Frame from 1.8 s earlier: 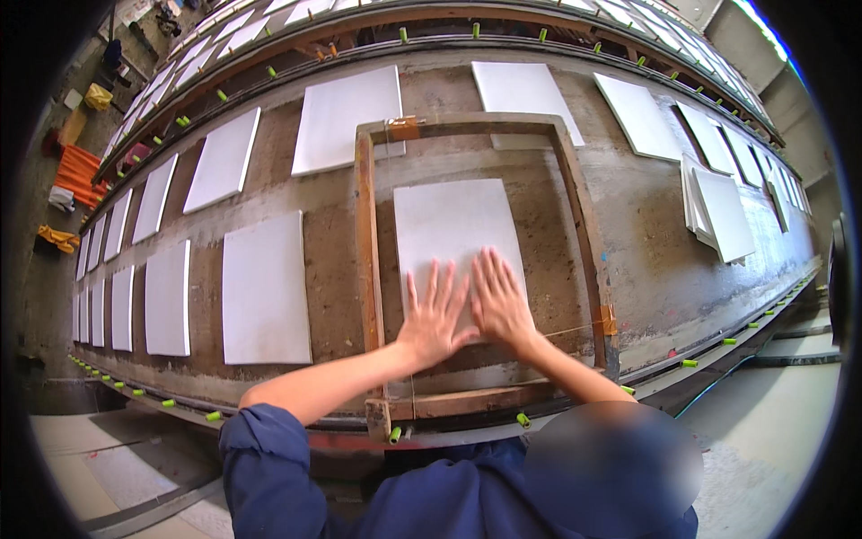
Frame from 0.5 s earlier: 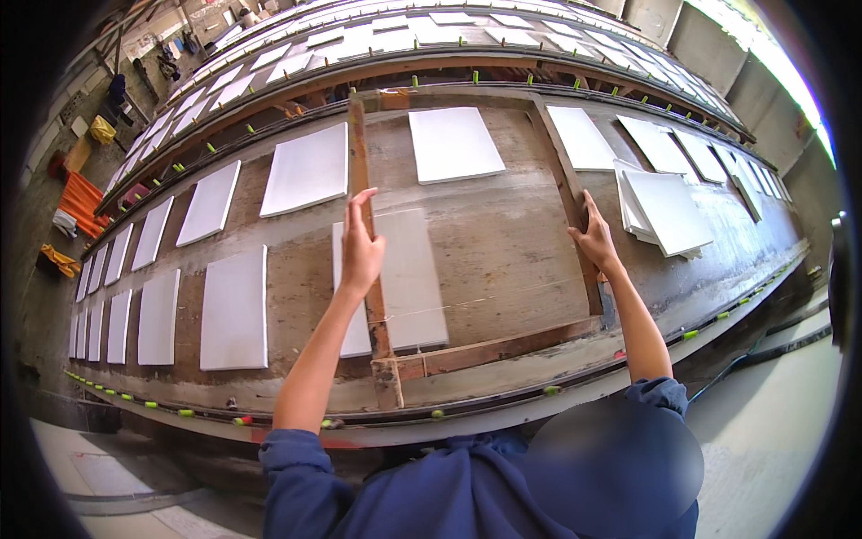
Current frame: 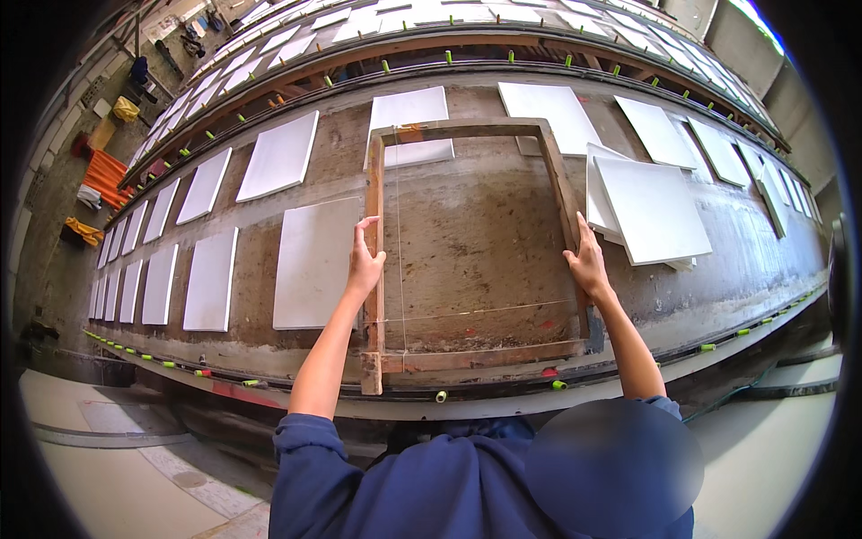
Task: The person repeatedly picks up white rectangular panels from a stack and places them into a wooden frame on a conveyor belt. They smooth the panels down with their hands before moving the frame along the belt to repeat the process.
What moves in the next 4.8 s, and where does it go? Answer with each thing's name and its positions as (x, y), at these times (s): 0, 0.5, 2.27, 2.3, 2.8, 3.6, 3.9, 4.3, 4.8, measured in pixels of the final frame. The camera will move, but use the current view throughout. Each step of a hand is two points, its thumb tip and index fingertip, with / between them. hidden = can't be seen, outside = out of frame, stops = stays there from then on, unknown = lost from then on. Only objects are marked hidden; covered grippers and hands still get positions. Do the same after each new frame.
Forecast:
wooden frame: (475, 245) (496, 256) (485, 248) stops
stack of white panels: (641, 212) (641, 212) (645, 215) (645, 216) (652, 213) (642, 134) (630, 120) (619, 126) (631, 125)
white rectangular panel: (651, 209) (651, 209) (671, 221) (671, 221) (681, 218) (668, 127) (646, 118) (636, 120) (639, 114)
left hand: (382, 255)/(377, 220) (406, 254)/(402, 224) (613, 181)/(565, 179) (613, 180)/(566, 181) (632, 186)/(598, 187) (625, 148)/(575, 131) (606, 127)/(564, 113) (602, 130)/(563, 119) (622, 145)/(576, 112)
right hand: (569, 253)/(583, 212) (590, 262)/(595, 223) (699, 246)/(690, 245) (699, 246)/(690, 244) (708, 243)/(695, 243) (702, 155)/(691, 154) (669, 139)/(668, 144) (654, 140)/(671, 156) (638, 141)/(665, 155)

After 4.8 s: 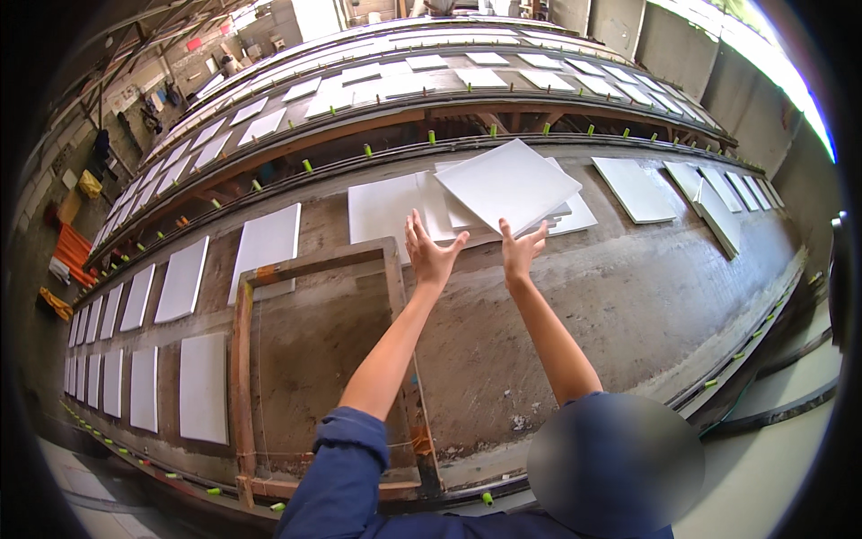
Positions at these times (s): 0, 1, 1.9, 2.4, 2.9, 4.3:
wooden frame: (330, 375) (346, 377) (364, 377) (356, 375) stops
white rectangular panel: (509, 185) (509, 185) (509, 185) (508, 187) (484, 191) (343, 377)
left hand: (473, 238)/(416, 211) (272, 383)/(251, 349) (328, 369)/(309, 337) (450, 244)/(437, 227) (416, 218)/(405, 217) (299, 386)/(292, 373)
right hand: (501, 223)/(548, 227) (442, 351)/(447, 313) (457, 347)/(465, 317) (512, 236)/(527, 236) (504, 252)/(515, 240) (404, 371)/(409, 348)

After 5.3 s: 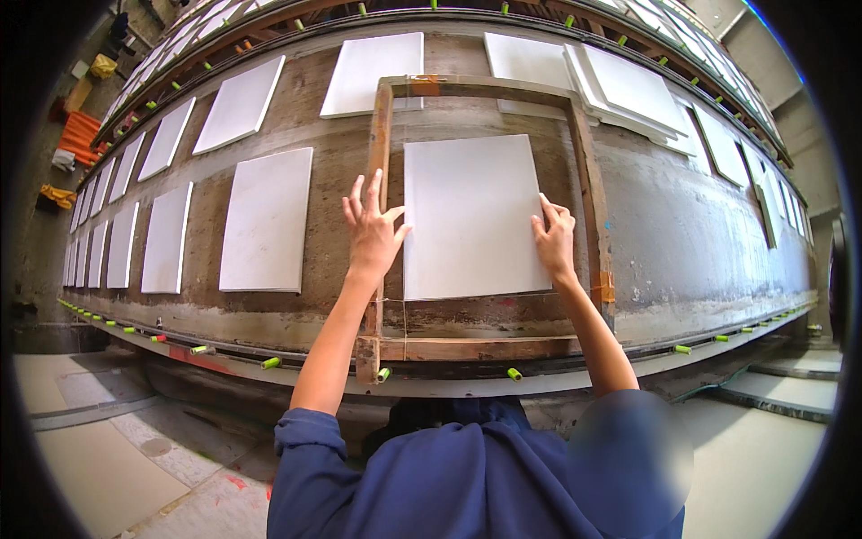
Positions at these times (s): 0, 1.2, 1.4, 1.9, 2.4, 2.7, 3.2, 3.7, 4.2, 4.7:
left hand: (409, 230)/(402, 213) (470, 263)/(448, 207) (476, 212)/(453, 159) (472, 234)/(443, 187) (490, 285)/(480, 227) (483, 244)/(455, 184) (466, 221)/(433, 168) (479, 307)/(490, 245) (478, 208)/(439, 159) (465, 196)/(427, 153)
right hand: (533, 219)/(542, 195) (482, 263)/(483, 224) (485, 214)/(478, 178) (506, 223)/(518, 189) (495, 256)/(501, 220) (497, 238)/(506, 201) (505, 201)/(523, 170) (490, 278)/(498, 224) (507, 217)/(522, 168) (503, 197)/(511, 150)

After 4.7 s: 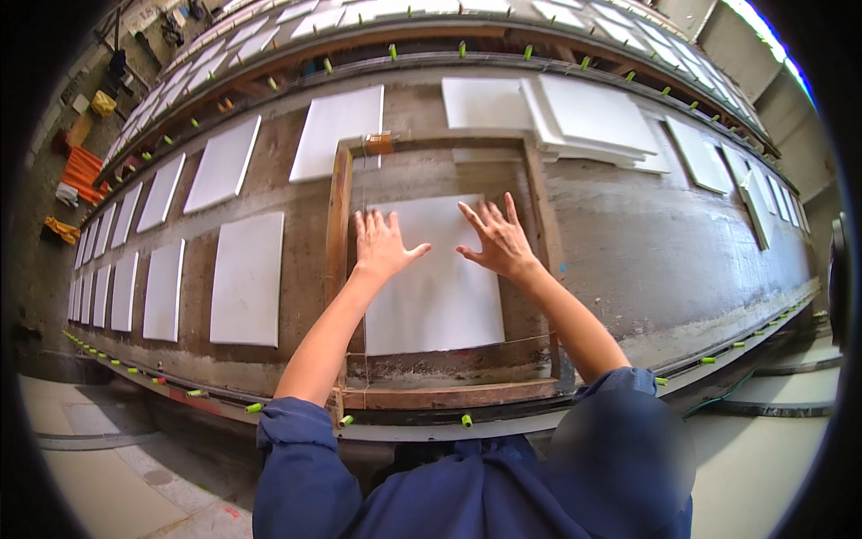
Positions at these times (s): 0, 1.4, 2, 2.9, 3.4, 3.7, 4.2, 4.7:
wooden frame: (446, 267) (446, 267) (446, 267) (526, 214) (701, 245) (711, 272) (701, 279) (702, 270)
left hand: (426, 250)/(389, 211) (477, 276)/(463, 220) (369, 264)/(344, 222) (385, 207)/(380, 171) (642, 196)/(655, 181) (665, 221)/(675, 207) (654, 227)/(664, 217) (570, 153)/(530, 147)
right hand: (462, 248)/(466, 200) (492, 261)/(483, 208) (538, 245)/(556, 207) (642, 220)/(660, 183) (743, 273)/(758, 254) (744, 303)/(755, 286) (728, 306)/(738, 290) (663, 156)/(655, 158)

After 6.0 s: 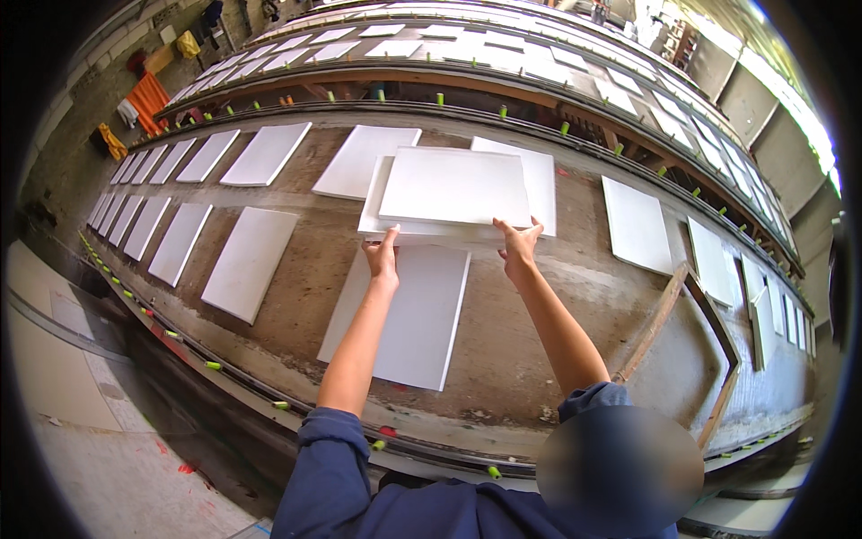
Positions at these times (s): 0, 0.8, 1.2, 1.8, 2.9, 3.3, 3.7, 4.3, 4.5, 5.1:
wooden frame: (677, 371) (677, 371) (677, 371) (669, 384) (651, 331) (579, 334) (578, 340) (585, 355) stops
stack of white panels: (451, 197) (417, 201) (403, 201) stops
white rectangular panel: (455, 186) (425, 191) (418, 193) stops
left hand: (398, 224)/(392, 233) (373, 223)/(325, 224) (493, 261)/(429, 214) (631, 363)/(640, 316) (562, 332)/(567, 302) (489, 348)/(488, 329) (497, 337)/(497, 300) (496, 348)/(511, 322) (502, 352)/(516, 322) (453, 321)/(441, 288)
right hand: (498, 221)/(534, 220) (446, 233)/(487, 232) (521, 283)/(550, 260) (681, 444)/(714, 432) (713, 365)/(736, 345) (649, 347)/(671, 322) (644, 355)/(668, 334) (646, 371)/(666, 351) (648, 373)/(668, 355) (606, 320)/(621, 293)

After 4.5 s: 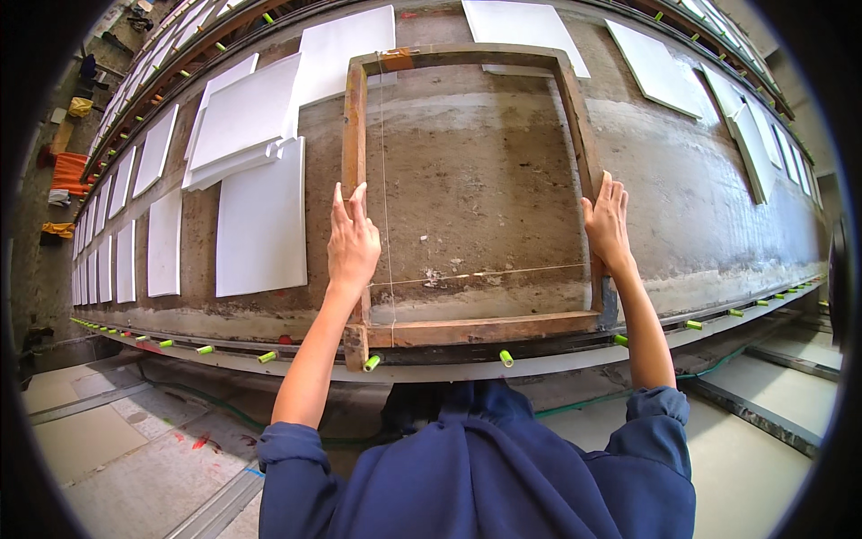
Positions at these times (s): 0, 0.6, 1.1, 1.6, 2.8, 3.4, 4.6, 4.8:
white rectangular panel: (246, 113) (246, 113) (241, 116) (296, 98) (456, 188) stops
left hand: (365, 220)/(360, 183) (290, 210)/(270, 185) (234, 180)/(218, 163) (204, 137)/(219, 122) (404, 193)/(379, 164) (409, 202)/(385, 164) (415, 209)/(391, 167) (423, 209)/(393, 169)
right hand: (587, 199)/(609, 172) (470, 140)/(480, 102) (308, 109)/(328, 102) (452, 49)/(452, 39) (514, 161)/(522, 134) (517, 160)/(526, 134) (506, 164)/(525, 139) (502, 166)/(520, 138)

